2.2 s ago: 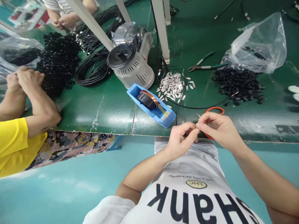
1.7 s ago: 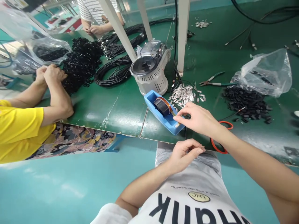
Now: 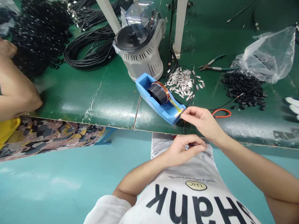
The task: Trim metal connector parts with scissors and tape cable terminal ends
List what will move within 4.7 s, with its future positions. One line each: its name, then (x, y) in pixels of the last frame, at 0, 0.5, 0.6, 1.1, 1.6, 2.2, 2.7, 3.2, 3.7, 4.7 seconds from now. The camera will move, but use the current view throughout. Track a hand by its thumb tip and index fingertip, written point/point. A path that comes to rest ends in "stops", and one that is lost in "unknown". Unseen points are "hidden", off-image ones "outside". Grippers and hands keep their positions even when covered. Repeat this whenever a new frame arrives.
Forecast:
black cable with metal connector: (184, 126) (190, 112) (192, 110) (205, 108) (210, 109) (212, 108) (209, 109) stops
piece of yellow tape: (180, 112) (199, 113) (210, 116) (221, 132) (220, 127) (221, 126) (217, 125) (215, 125) (216, 125) (214, 123)
left hand: (208, 150)/(206, 150) (202, 134)/(204, 135) (203, 130)/(206, 129) (223, 131)/(217, 131) (224, 128)/(218, 128) (219, 128)/(218, 123) (219, 129)/(218, 124) (218, 128)/(216, 124) (218, 128)/(215, 124) (216, 124)/(214, 126)
right hand: (182, 115)/(183, 120) (198, 117)/(199, 119) (211, 117)/(211, 120) (226, 130)/(223, 139) (223, 130)/(220, 129) (222, 127)/(222, 131) (219, 125)/(220, 129) (217, 126)/(218, 130) (217, 126)/(219, 131) (215, 126)/(216, 129)

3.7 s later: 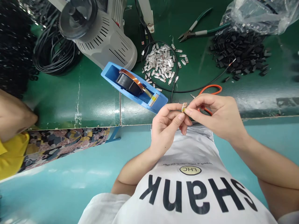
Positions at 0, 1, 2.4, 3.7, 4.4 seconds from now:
piece of yellow tape: (184, 110) (183, 108) (186, 109) (183, 107) (178, 105)
left hand: (184, 114)/(185, 109) (182, 109)/(183, 111) (187, 112)/(187, 113) (185, 109)/(182, 108) (177, 107)/(179, 113)
right hand: (185, 110)/(189, 116) (186, 111)/(187, 115) (186, 107)/(189, 110) (190, 108)/(190, 110) (181, 104)/(182, 106)

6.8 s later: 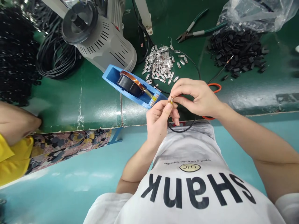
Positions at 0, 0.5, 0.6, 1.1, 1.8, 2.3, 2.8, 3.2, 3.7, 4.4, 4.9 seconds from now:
black cable with metal connector: (191, 126) (194, 126) (194, 125) (193, 122) (193, 123) (200, 84) (201, 82) (200, 82) (201, 81) (200, 83) (198, 83)
piece of yellow tape: (171, 103) (178, 104) (178, 104) (183, 106) (184, 109) (186, 107) (186, 108) (186, 109) (188, 107) (184, 107) (182, 106)
left hand: (172, 103)/(176, 108) (179, 106)/(182, 111) (178, 105)/(181, 111) (185, 107)/(184, 110) (188, 112)/(186, 110) (183, 115)/(186, 107) (185, 120)/(194, 117) (190, 113)/(190, 117) (188, 112)/(190, 111) (183, 108)/(189, 117) (182, 107)/(187, 114)
right hand: (174, 101)/(171, 103) (180, 104)/(177, 105) (180, 104)/(176, 104) (186, 99)/(184, 101) (183, 107)/(189, 108) (182, 104)/(187, 108) (184, 103)/(191, 107) (183, 109)/(190, 110) (190, 100)/(190, 106) (184, 102)/(187, 108) (184, 106)/(184, 107)

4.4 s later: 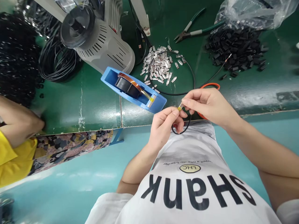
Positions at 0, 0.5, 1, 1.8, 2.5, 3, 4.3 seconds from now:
piece of yellow tape: (180, 108) (178, 107) (178, 107) (181, 106) (197, 115) (192, 121) hidden
orange-handled scissors: (209, 86) (209, 86) (209, 86) (209, 86) (209, 86) (209, 86) (223, 90)
left hand: (179, 109)/(185, 118) (177, 108)/(183, 115) (180, 109)/(184, 115) (182, 110)/(186, 111) (203, 118)/(200, 127) (196, 124)/(189, 133) (180, 99)/(187, 106)
right hand: (179, 103)/(183, 109) (179, 107)/(180, 108) (179, 107)/(181, 108) (187, 103)/(185, 106) (197, 116)/(207, 120) (193, 120)/(200, 125) (222, 93)/(211, 86)

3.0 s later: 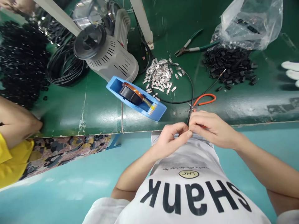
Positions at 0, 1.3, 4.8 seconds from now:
black cable with metal connector: (193, 95) (189, 96) (212, 129)
piece of yellow tape: (190, 130) hidden (176, 127)
orange-handled scissors: (203, 103) (218, 102) hidden
left hand: (193, 133)/(187, 141) (178, 111)/(185, 116) (180, 130)/(183, 132)
right hand: (191, 129)/(197, 133) (217, 105)/(207, 98) unknown

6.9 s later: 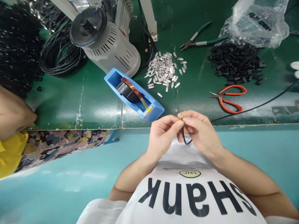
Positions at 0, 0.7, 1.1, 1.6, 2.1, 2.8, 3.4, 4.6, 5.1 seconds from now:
black cable with metal connector: (245, 111) (246, 111) (247, 111) (245, 115) (243, 127) (242, 127) (247, 128) (247, 133) (251, 129)

